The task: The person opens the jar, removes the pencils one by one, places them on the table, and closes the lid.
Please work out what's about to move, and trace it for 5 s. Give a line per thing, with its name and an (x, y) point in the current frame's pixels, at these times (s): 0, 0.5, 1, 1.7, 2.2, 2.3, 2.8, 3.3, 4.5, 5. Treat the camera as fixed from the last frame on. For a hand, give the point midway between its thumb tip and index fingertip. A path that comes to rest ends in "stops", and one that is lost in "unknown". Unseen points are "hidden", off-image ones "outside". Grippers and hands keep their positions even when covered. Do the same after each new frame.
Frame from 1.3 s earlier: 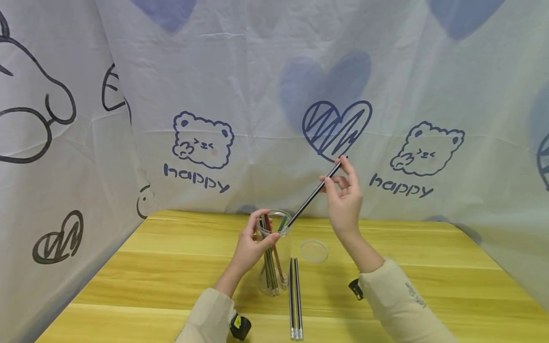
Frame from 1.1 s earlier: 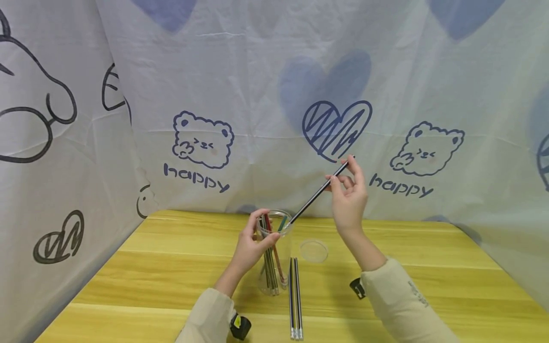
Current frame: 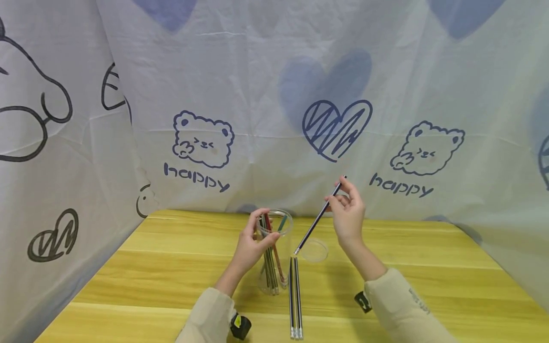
blue striped pencil: (320, 215) (316, 230) (312, 242) (309, 259) (309, 268) (309, 270) (308, 277) (306, 286) (303, 295) (303, 297)
right hand: (330, 185) (322, 198) (318, 209) (310, 221) (306, 229) (305, 230) (302, 238) (300, 246) (299, 259) (299, 262)

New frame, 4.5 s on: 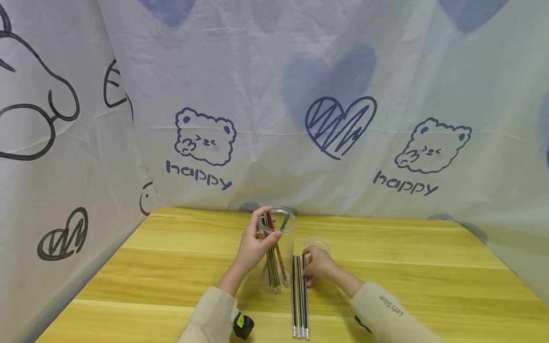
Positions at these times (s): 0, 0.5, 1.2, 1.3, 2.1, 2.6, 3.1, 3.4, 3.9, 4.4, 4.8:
right hand: (301, 258) (301, 260) (297, 241) (297, 237) (292, 208) (279, 208) (268, 211) (266, 214) (264, 217) stops

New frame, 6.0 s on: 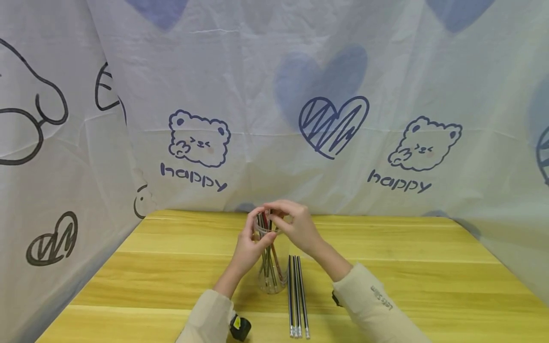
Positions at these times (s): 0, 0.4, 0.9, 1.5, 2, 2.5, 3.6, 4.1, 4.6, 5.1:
black striped pencil: (268, 248) (270, 233) (273, 223) (282, 207) (295, 189) (305, 184) (313, 203) (314, 213) (310, 226) (308, 235)
right hand: (265, 210) (271, 198) (274, 193) (285, 177) (301, 161) (313, 156) (320, 173) (319, 184) (314, 195) (311, 203)

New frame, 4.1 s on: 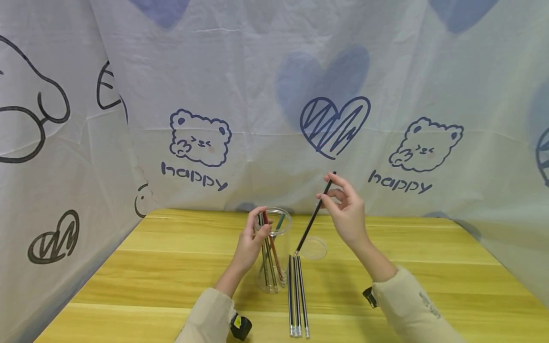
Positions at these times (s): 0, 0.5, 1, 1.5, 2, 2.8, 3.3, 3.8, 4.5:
black striped pencil: (315, 213) (311, 226) (308, 236) (306, 244) (307, 251) (311, 272) (312, 286) (310, 295) (307, 294)
right hand: (320, 184) (315, 195) (312, 204) (309, 210) (307, 216) (306, 234) (305, 250) (302, 257) (299, 259)

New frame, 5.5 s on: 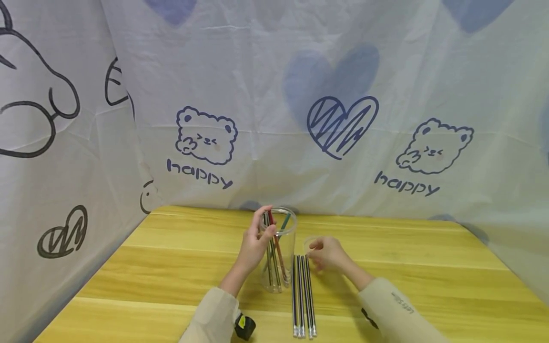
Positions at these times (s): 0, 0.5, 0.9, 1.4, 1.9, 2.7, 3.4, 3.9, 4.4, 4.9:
black striped pencil: hidden hidden hidden hidden hidden hidden (276, 248) (282, 225) (286, 215) (291, 205)
right hand: (305, 247) (303, 216) (286, 203) (271, 212) (268, 211) (270, 218) (270, 210) (280, 191) (287, 185) (294, 178)

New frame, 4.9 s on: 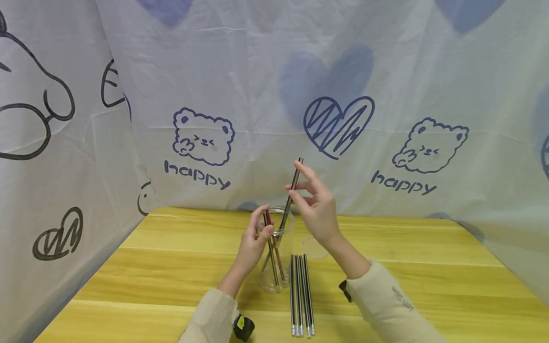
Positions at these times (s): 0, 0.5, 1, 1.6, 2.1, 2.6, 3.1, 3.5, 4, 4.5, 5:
black striped pencil: (288, 205) (305, 191) (321, 183) (320, 212) (322, 227) (321, 246) (320, 261) (320, 273) (318, 282) (319, 292) (319, 294)
right hand: (290, 177) (316, 160) (330, 159) (320, 183) (321, 195) (317, 212) (314, 227) (312, 238) (311, 247) (308, 258) (308, 262)

